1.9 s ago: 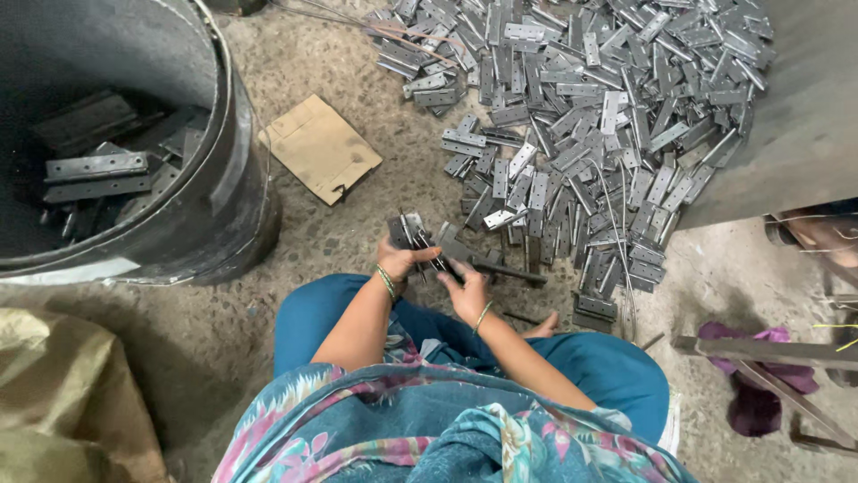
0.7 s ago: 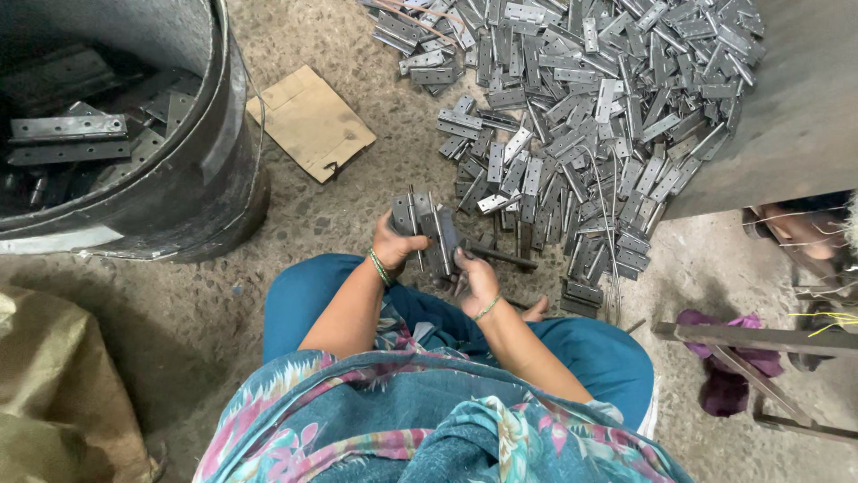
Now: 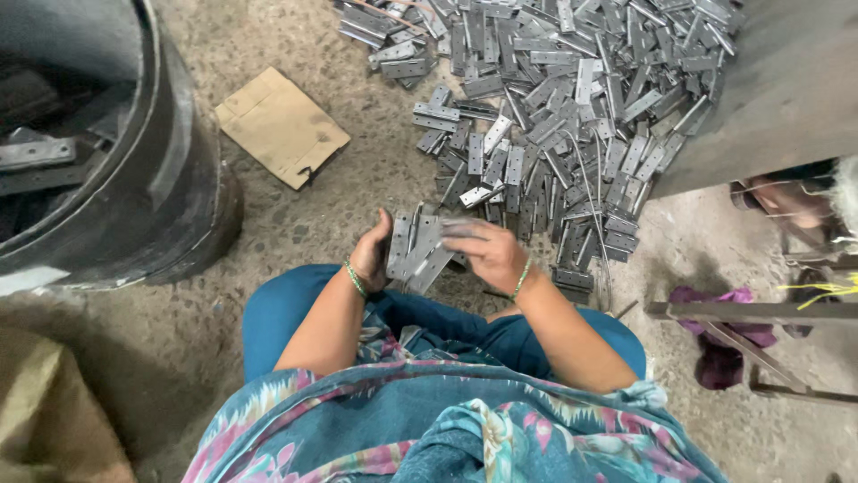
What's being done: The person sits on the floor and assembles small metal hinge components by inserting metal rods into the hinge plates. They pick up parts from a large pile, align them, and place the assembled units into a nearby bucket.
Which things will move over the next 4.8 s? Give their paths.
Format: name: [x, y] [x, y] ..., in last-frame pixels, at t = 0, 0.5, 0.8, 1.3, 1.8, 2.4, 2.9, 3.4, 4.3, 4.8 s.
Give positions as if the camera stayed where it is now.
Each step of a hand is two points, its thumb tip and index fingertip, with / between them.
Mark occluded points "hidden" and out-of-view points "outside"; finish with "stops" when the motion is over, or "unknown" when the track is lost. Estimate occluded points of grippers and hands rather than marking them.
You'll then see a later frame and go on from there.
stack of opened metal hinges: [408, 247] [402, 231] [390, 213] [381, 208] [367, 206] [365, 209] [366, 210] [375, 214] [377, 202] [373, 206]
steel hinge with pin: [476, 153] [476, 153] [476, 153] [480, 164] [416, 247] [440, 230] [396, 227] hidden hidden hidden
steel hinge with pin: hidden hidden hidden [459, 184] [459, 184] [459, 184] [459, 184] [462, 191] [456, 176] [407, 210]
left hand: [383, 211]/[419, 225] [413, 236]/[414, 224] [394, 207]/[396, 204] [387, 201]/[389, 198] [369, 197]/[372, 192] [365, 194]/[364, 189] [381, 205]/[386, 206] [384, 203]/[380, 200] [384, 191]/[380, 188] [392, 202]/[388, 197]
right hand: [471, 254]/[450, 243] [489, 175]/[495, 157] [467, 166]/[487, 151] [488, 159]/[478, 167] [425, 253]/[419, 253] [449, 245]/[447, 246] [387, 269]/[391, 236] [457, 199]/[474, 186] [453, 181]/[460, 172] [405, 221]/[410, 197]

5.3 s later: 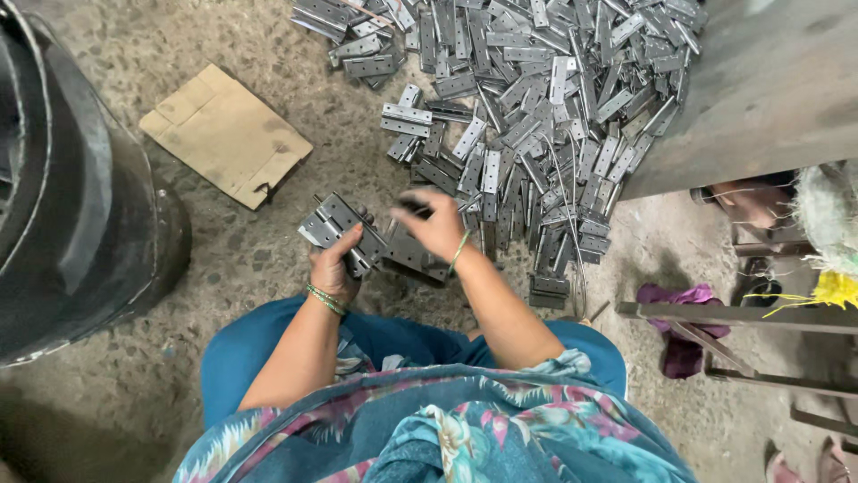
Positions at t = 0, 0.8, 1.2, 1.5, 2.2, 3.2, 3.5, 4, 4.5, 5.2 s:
stack of opened metal hinges: [343, 235] [346, 235] [352, 225] [352, 231] [341, 233] [357, 236] [355, 233] [362, 245] [375, 244] [351, 236]
steel hinge with pin: [491, 172] [497, 177] [478, 171] [407, 225] [384, 236] [404, 254] [449, 267] [365, 246] hidden hidden
left hand: [357, 232]/[351, 219] [359, 235]/[353, 225] [374, 230]/[363, 214] [378, 238]/[363, 220] [377, 239]/[358, 224] [387, 253]/[373, 227] [377, 235]/[363, 218] [333, 224]/[374, 222] [371, 236]/[384, 227] [366, 235]/[362, 219]
right hand: [396, 217]/[402, 202] [474, 195]/[493, 185] [483, 187]/[481, 179] [432, 233]/[426, 222] [410, 247]/[407, 231] [431, 254]/[424, 255] [462, 258]/[460, 247] [382, 218]/[380, 223] [436, 181]/[441, 169] [463, 222]/[452, 204]

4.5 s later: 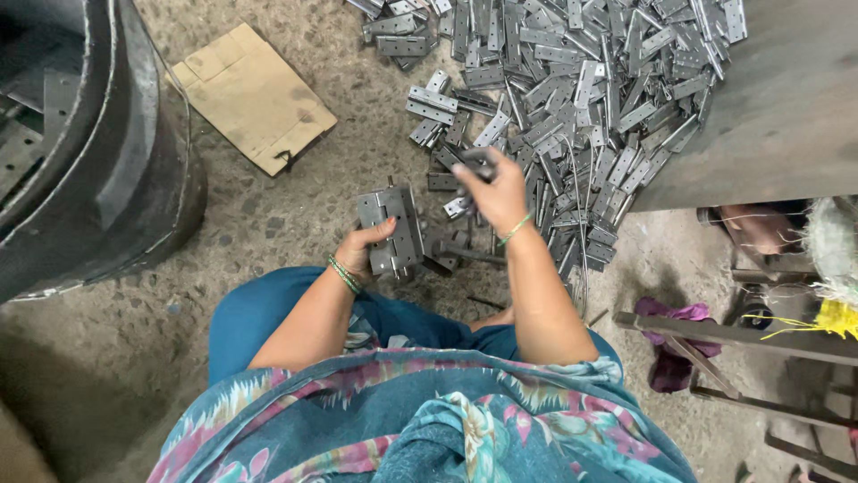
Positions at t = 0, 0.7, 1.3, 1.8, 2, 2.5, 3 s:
stack of opened metal hinges: [390, 229] [368, 218] [353, 210] [352, 211] [350, 212] [359, 223] [368, 228]
steel hinge with pin: [460, 207] [450, 207] [441, 208] [419, 230] [413, 238] [435, 218] [411, 232]
left hand: [389, 220]/[401, 214] [384, 219]/[381, 202] [373, 204]/[361, 188] [363, 207]/[350, 191] [363, 207]/[350, 192] [375, 216]/[364, 202] [400, 238]/[386, 212]
right hand: [460, 174]/[466, 163] [475, 221]/[466, 201] [455, 218]/[439, 217] [423, 244]/[418, 252] [425, 254]/[415, 257] [448, 241]/[451, 235] [444, 227]/[438, 239]

